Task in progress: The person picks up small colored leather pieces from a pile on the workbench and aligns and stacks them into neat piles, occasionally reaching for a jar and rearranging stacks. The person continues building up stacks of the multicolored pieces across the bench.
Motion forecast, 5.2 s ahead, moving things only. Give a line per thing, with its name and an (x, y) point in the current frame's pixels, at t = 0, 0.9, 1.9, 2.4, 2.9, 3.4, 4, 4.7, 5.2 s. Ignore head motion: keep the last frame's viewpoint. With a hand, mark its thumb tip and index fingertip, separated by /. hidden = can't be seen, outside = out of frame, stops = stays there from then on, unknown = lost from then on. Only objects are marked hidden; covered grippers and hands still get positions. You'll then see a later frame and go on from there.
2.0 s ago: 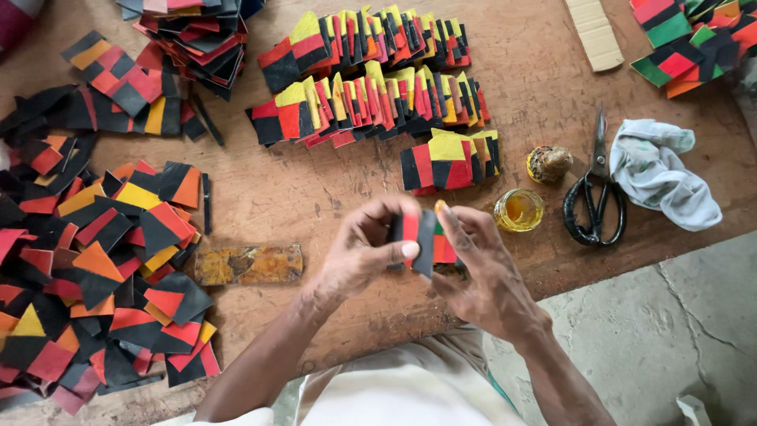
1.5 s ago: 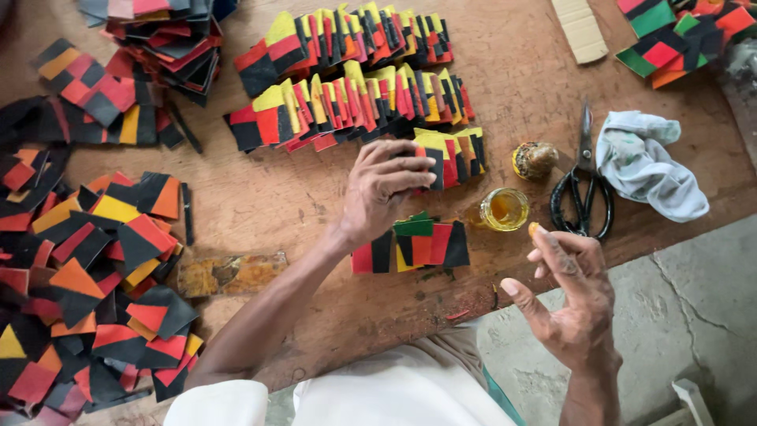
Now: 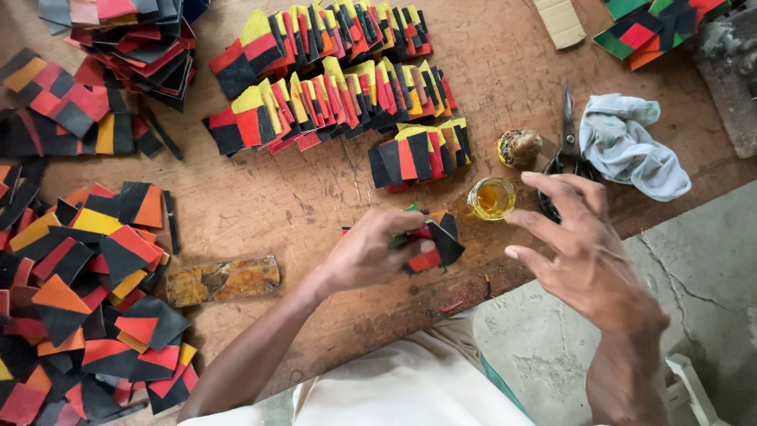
red, black, green and yellow patchwork piece: (431, 243) (394, 230) (390, 229) (388, 172) (397, 162) stops
small crimson and black leather piece: (364, 250) (364, 250) (364, 250) (364, 250) (364, 250) (364, 250) (370, 249) (372, 245) (391, 255)
left hand: (430, 248)/(422, 238) (403, 231)/(410, 217) (397, 230)/(403, 214) (387, 179)/(395, 172) (382, 185)/(405, 172) (359, 262)/(367, 223) (360, 267)/(366, 224) (380, 247)/(377, 237) (393, 256)/(393, 238)
right hand: (511, 256)/(509, 219) (414, 293)/(431, 211) (410, 278)/(429, 212) (420, 320)/(424, 263) (493, 276)/(509, 220) (487, 241)/(488, 202) (513, 255)/(509, 215) (416, 308)/(425, 237) (402, 305)/(416, 229)

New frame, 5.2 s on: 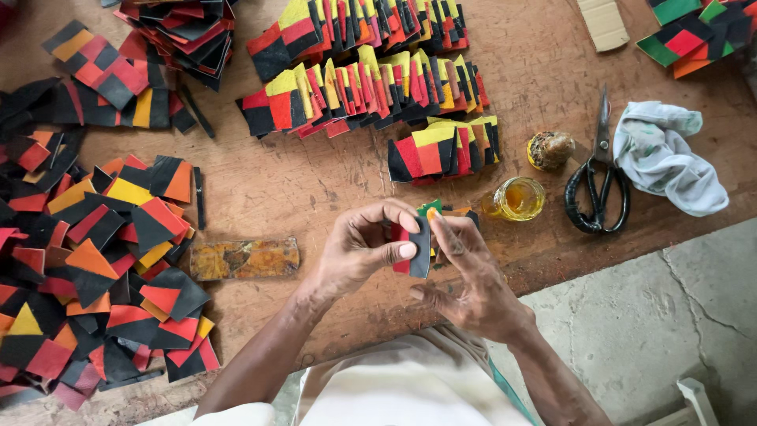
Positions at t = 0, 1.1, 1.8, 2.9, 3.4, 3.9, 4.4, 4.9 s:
small crimson and black leather piece: (410, 247) (402, 220) (423, 155) stops
yellow, green, brown and black patchwork piece: (447, 225) (447, 225) (447, 225) (441, 240) (423, 245) (406, 222) (415, 224) (406, 206)
left hand: (412, 249)/(413, 231) (403, 226)/(405, 205) (414, 176)/(431, 170) (435, 242)/(430, 229) (418, 261)/(417, 241) (417, 240)/(416, 201) (426, 235)/(424, 203) (419, 215)/(411, 186)
right hand: (416, 299)/(437, 224) (415, 294)/(426, 246) (503, 292)/(524, 248) (534, 251)/(537, 213) (505, 242)/(511, 203) (574, 258)/(651, 217) (440, 287)/(461, 217) (428, 289)/(432, 248)

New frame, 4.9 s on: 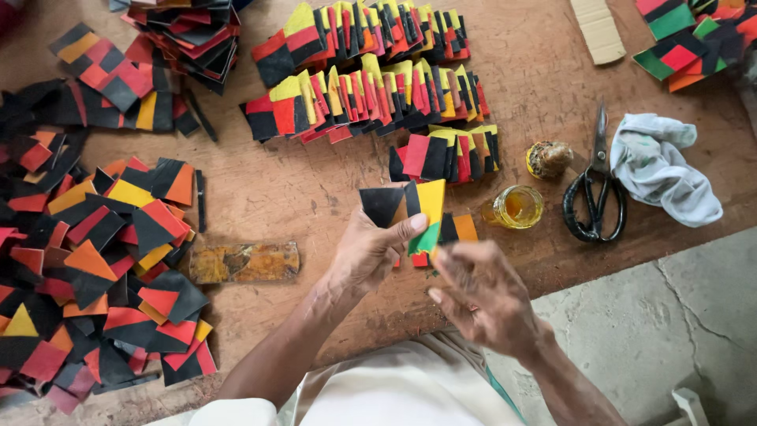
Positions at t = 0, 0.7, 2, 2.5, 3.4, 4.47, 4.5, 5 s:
yellow, green, brown and black patchwork piece: (406, 212) (420, 223) (407, 155) stops
small black and orange-red leather piece: (386, 250) (386, 250) (386, 250) (386, 250) (411, 237) (410, 223) (407, 222) (413, 231)
left hand: (419, 222)/(411, 193) (432, 235)/(428, 194) (392, 207)/(407, 183) (376, 261)/(384, 230) (411, 246)/(413, 223) (410, 236)/(412, 204) (409, 234)/(410, 201) (411, 240)/(414, 207)
right hand: (427, 295)/(432, 255) (434, 253)/(464, 192) (514, 270)/(525, 214) (502, 250)/(512, 212) (552, 254)/(593, 226) (426, 292)/(434, 247) (427, 295)/(430, 256) (416, 287)/(435, 234)

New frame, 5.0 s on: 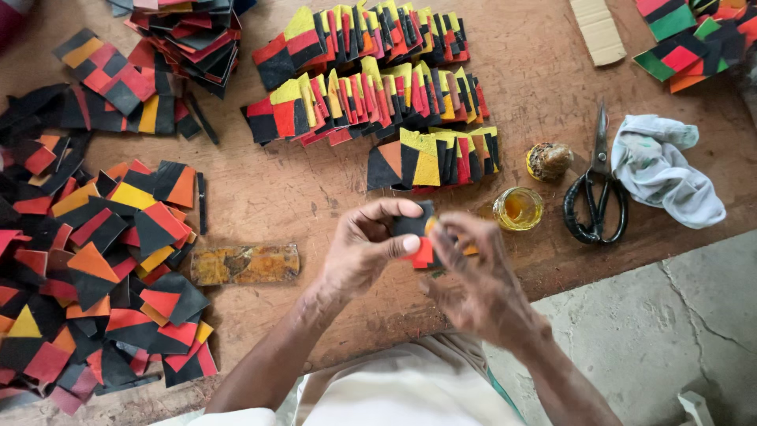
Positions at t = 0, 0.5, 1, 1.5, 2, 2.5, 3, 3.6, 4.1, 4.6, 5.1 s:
small black and orange-red leather piece: (413, 233) (410, 166) (411, 160) (411, 160) (411, 160) (411, 160) (411, 160) (411, 160) (411, 160) hidden hidden
orange, black, red and green patchwork piece: (445, 236) (445, 236) (445, 236) (449, 241) (427, 232) (417, 225) (414, 223) (408, 210) (386, 183) (397, 165) (391, 164)
left hand: (412, 242)/(415, 209) (394, 188)/(412, 176) (414, 214)/(430, 205) (432, 256)/(437, 230) (421, 258)/(422, 228) (420, 230)/(415, 210) (419, 227)/(416, 206) (412, 214)/(408, 194) (379, 207)/(384, 205) (384, 197)/(399, 189) (500, 259)/(515, 196)
right hand: (416, 289)/(435, 236) (475, 302)/(486, 259) (533, 273)/(543, 224) (506, 251)/(512, 217) (525, 254)/(530, 220) (465, 310)/(496, 245) (444, 279)/(462, 226) (426, 280)/(437, 238) (516, 248)/(563, 195) (555, 220)/(610, 164) (544, 187)/(553, 126)

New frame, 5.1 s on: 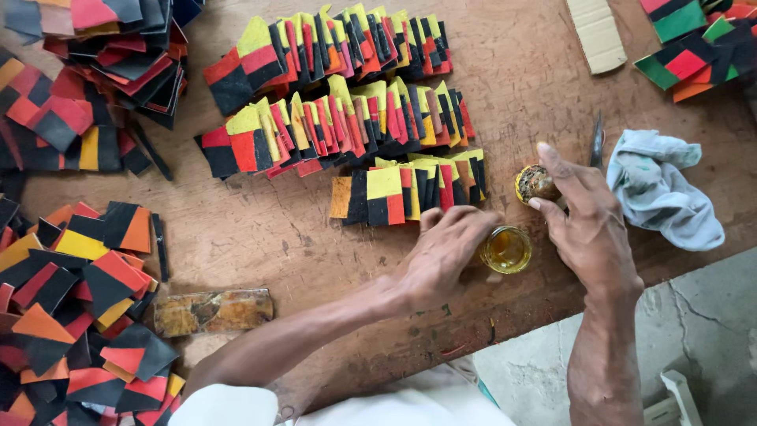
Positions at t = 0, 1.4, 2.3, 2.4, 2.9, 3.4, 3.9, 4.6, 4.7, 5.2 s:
glass jar of yellow glue: (505, 250) (454, 277) (413, 270) (412, 264) (413, 253) (416, 271) (410, 294) (417, 279) (418, 264) (407, 238)
glue-crusted yellow jar lid: (537, 185) (492, 250) (427, 238) (425, 231) (421, 220) (433, 245) (432, 268) (434, 265) (435, 245) (416, 210)
left hand: (488, 279)/(504, 214) (474, 298)/(471, 239) (444, 278)/(437, 226) (444, 269)/(432, 222) (443, 252)/(422, 216) (437, 284)/(431, 239) (421, 312)/(433, 257) (432, 291)/(424, 245) (436, 278)/(417, 238) (437, 252)/(421, 214)
right hand: (534, 202)/(545, 141) (489, 268)/(501, 185) (423, 268)/(440, 204) (424, 259)/(440, 204) (430, 246)/(439, 219) (477, 253)/(459, 247) (470, 254)/(459, 250) (435, 297)/(459, 247) (423, 281)/(457, 220) (433, 245)/(432, 216)

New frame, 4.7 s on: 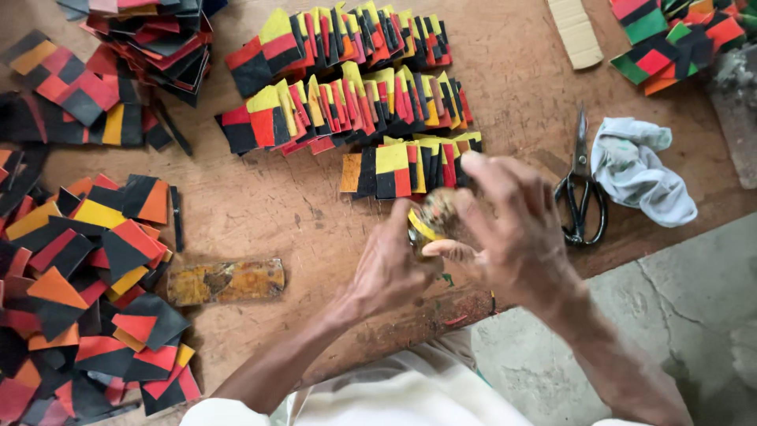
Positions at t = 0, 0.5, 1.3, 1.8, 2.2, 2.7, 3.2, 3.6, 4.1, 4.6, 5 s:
glass jar of yellow glue: (423, 233) (413, 212) (428, 264) (439, 234) (480, 151) (521, 77) (524, 58) stops
glue-crusted yellow jar lid: (440, 213) (419, 185) (425, 239) (452, 221) (517, 143) (554, 61) (555, 44) stops
long row of stacked patchwork leather pieces: (339, 43) (339, 43) (339, 43) (339, 43) (339, 43) (339, 43) (339, 43) (339, 43) (340, 41) (331, 22) outside
left hand: (438, 257)/(420, 219) (438, 232)/(422, 198) (426, 291)/(449, 232) (443, 263)/(457, 202) (468, 208)/(458, 129) (447, 191)/(470, 156) (430, 192)/(454, 149) (372, 137)/(375, 94) (356, 109)/(350, 61) (362, 101)/outside (336, 61)/outside
right hand: (427, 254)/(459, 194) (435, 223)/(435, 192) (455, 280)/(445, 220) (454, 254)/(487, 204) (476, 176)/(554, 114) (517, 91)/(580, 47) (467, 116)/(487, 77) (443, 58)/(477, 32) (429, 30)/(445, 5) (374, 20)/outside outside

